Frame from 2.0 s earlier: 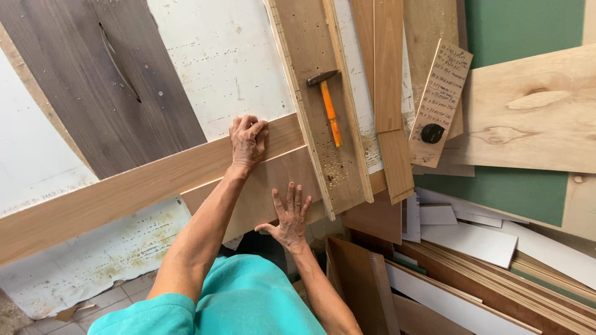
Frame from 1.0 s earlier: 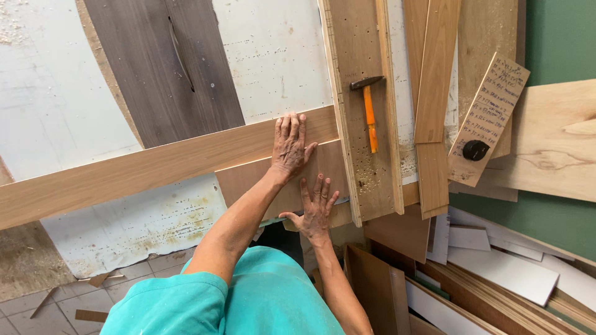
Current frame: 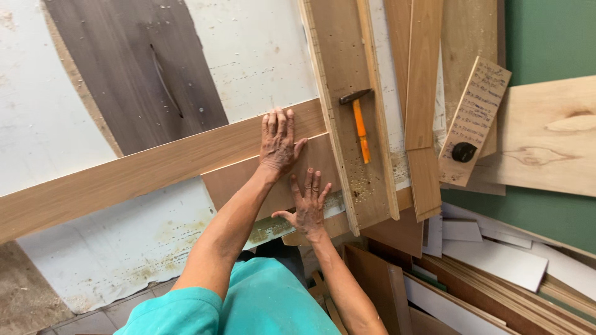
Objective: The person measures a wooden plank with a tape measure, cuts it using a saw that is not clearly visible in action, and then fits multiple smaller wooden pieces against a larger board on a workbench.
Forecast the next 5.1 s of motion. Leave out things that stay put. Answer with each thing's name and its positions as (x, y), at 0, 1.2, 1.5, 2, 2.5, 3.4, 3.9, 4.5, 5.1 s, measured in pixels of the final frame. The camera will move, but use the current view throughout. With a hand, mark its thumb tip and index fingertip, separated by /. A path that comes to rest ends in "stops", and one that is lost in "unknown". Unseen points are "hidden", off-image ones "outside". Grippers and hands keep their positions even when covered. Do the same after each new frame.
long wooden plank: (163, 169) (140, 146) (134, 137) (142, 134) (136, 134) (153, 133) (162, 131) (167, 130) (167, 130)
reddish plywood push board: (272, 181) (266, 164) (264, 158) (263, 156) (263, 155) (264, 161) (268, 202) (287, 203) (309, 184)
left hand: (307, 142)/(290, 113) (302, 120)/(285, 91) (300, 114)/(282, 83) (298, 115)/(282, 83) (299, 114)/(282, 82) (291, 111)/(281, 83) (297, 113)/(282, 81) (296, 112)/(281, 82) (295, 107)/(281, 83)
right hand: (274, 217)/(292, 176) (278, 198)/(279, 151) (275, 191)/(276, 143) (276, 191)/(276, 143) (276, 191)/(276, 143) (277, 196)/(277, 145) (279, 236)/(278, 188) (259, 229)/(299, 197) (276, 198)/(301, 174)

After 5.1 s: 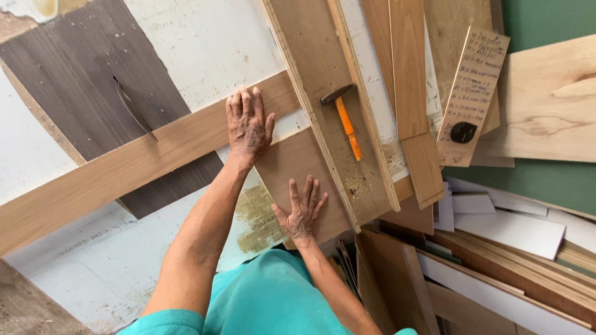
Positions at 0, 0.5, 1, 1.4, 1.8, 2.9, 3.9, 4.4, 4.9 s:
long wooden plank: (149, 159) (146, 157) (141, 157) (121, 158) (114, 154) (92, 140) outside stops
reddish plywood push board: (303, 188) (299, 172) (298, 174) (295, 172) (293, 167) (289, 155) (275, 124) (256, 86) (250, 96)
short wooden plank piece: hidden hidden hidden hidden hidden hidden (193, 52) (164, 2) outside
left hand: (275, 113)/(257, 90) (278, 115)/(257, 89) (278, 115)/(258, 90) (278, 112)/(256, 87) (276, 106)/(254, 80) (270, 92)/(247, 65) (249, 52)/(224, 20) (220, 2)/outside outside
right hand: (271, 206)/(292, 180) (263, 192)/(284, 163) (263, 191)/(283, 163) (262, 188)/(282, 160) (260, 184)/(280, 155) (253, 172)/(274, 143) (234, 141)/(255, 109) (212, 103)/(235, 68) (245, 97)/(261, 73)

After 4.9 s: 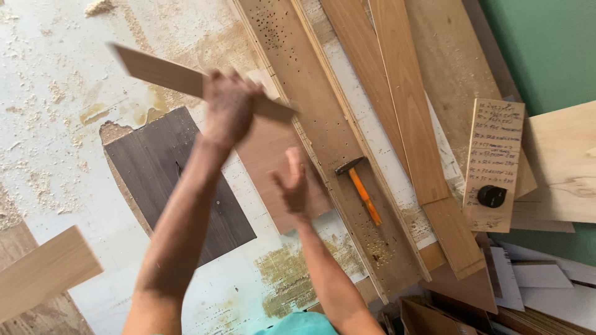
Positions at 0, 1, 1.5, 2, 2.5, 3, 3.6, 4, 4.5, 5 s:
long wooden plank: (47, 274) outside outside outside (162, 334) (167, 322) (160, 315) (174, 302) (190, 267) (180, 271)
reddish plywood push board: (282, 169) (282, 169) (282, 169) (282, 169) (282, 169) (282, 169) (297, 207) (338, 275) (345, 284) (338, 277)
short wooden plank piece: (200, 84) (271, 292) (342, 252) (357, 126) (366, 120) stops
left hand: (243, 97)/(249, 96) (72, 255)/(105, 231) (221, 329)/(218, 320) (270, 324)/(272, 319) (306, 292)/(312, 289) (201, 306)/(198, 302) (183, 316)/(183, 313) (211, 295)/(209, 294) (215, 263)/(216, 267) (224, 254)/(226, 260)
right hand: (271, 172)/(288, 150) (320, 314)/(317, 306) (373, 288)/(369, 280) (404, 173)/(399, 160) (293, 278)/(299, 280) (337, 256)/(329, 257) (317, 272)/(321, 235) (359, 314)/(389, 309) (368, 321)/(364, 326) (359, 315)/(357, 318)

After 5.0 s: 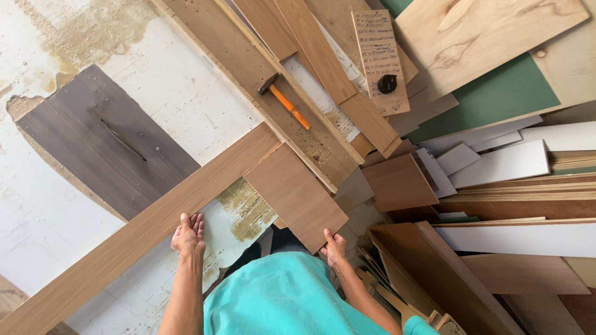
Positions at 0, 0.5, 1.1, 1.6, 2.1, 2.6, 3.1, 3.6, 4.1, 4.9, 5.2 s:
long wooden plank: (140, 234) (141, 224) (146, 218) (154, 213) (157, 205) (157, 210) (150, 200) (126, 199) (111, 190) (54, 225) (54, 225)
reddish plywood push board: (295, 197) (284, 188) (286, 186) (282, 180) (278, 175) (278, 174) (273, 167) (265, 158) (253, 148) (219, 116) (197, 99)
short wooden plank piece: hidden hidden hidden hidden hidden hidden hidden hidden hidden (146, 87) (117, 70)
left hand: (183, 213)/(187, 220) (173, 204)/(179, 211) (237, 173)/(222, 153) (242, 170)/(223, 148) (239, 159)/(224, 141) (246, 156)/(230, 134) (239, 146)/(223, 126) (230, 135)/(213, 115) (218, 122)/(202, 103) (177, 83)/(163, 68) (126, 59)/(115, 36)
right hand: (324, 228)/(325, 233) (314, 218)/(314, 221) (317, 217)/(316, 221) (316, 210)/(316, 216) (313, 206)/(315, 221) (312, 205)/(316, 219) (308, 200)/(311, 212) (301, 190)/(305, 204) (291, 180)/(296, 194) (262, 157)/(263, 165) (243, 145)/(244, 150)

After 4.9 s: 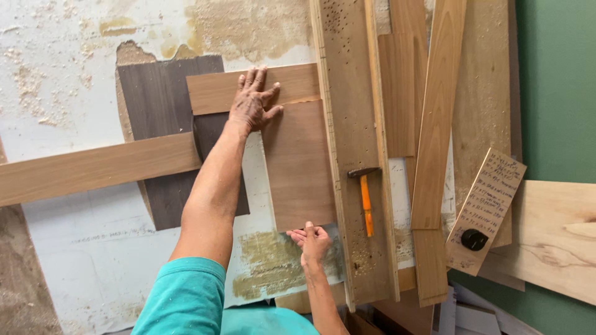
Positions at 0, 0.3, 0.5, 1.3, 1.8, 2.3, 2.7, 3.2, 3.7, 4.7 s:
long wooden plank: (99, 168) (99, 168) (99, 168) (99, 168) (73, 185) (91, 270) (137, 260) (160, 235) (165, 226) (169, 226)
reddish plywood push board: (299, 166) (288, 145) (288, 141) (293, 138) (300, 233) (305, 241) (304, 262) (317, 268) stops
short wooden plank piece: (253, 89) (244, 62) (247, 17) (423, 114) stops
left hand: (283, 110)/(280, 88) (255, 63)/(260, 40) (254, 13)/(265, 11) (167, 215)/(157, 210) (95, 202)/(87, 165) (158, 279)/(156, 249) (234, 257)/(236, 235) (258, 233)/(262, 211) (260, 226)/(264, 206) (298, 231)/(293, 201)
right hand: (310, 222)/(305, 228) (301, 202)/(299, 208) (302, 200)/(298, 206) (276, 196)/(296, 169) (282, 285)/(299, 262) (305, 301)/(307, 302) (303, 305)/(312, 301) (308, 323)/(309, 320) (316, 317)/(315, 317) (319, 317)/(319, 325)

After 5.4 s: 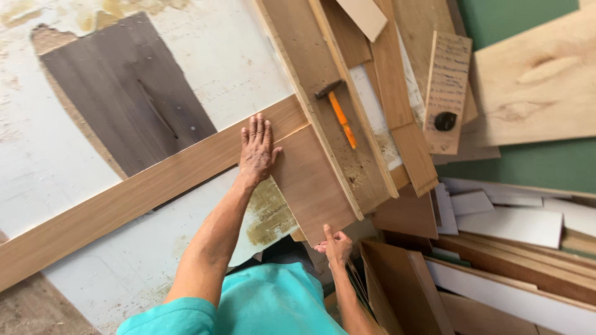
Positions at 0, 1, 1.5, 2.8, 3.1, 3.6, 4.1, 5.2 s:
long wooden plank: (154, 187) (51, 183) (51, 183) (51, 183) (58, 176) (86, 278) (143, 234) (159, 212)
reddish plywood push board: (312, 185) (289, 143) (257, 90) (280, 142) (298, 184) (304, 205) (317, 222) (315, 197)
short wooden plank piece: hidden (221, 89) (181, 22) outside stops
left hand: (281, 149)/(268, 122) (257, 103)/(242, 71) (219, 33)/outside (134, 199)/(105, 186) (100, 181)/(55, 151) (160, 260)/(119, 239) (249, 192)/(234, 171) (287, 171)/(271, 146)
right hand: (325, 226)/(325, 240) (305, 185)/(307, 201) (277, 137)/(280, 153) (297, 189)/(296, 199) (314, 226)/(316, 236) (321, 249)/(323, 247) (332, 267)/(333, 266) (335, 240)/(339, 243)

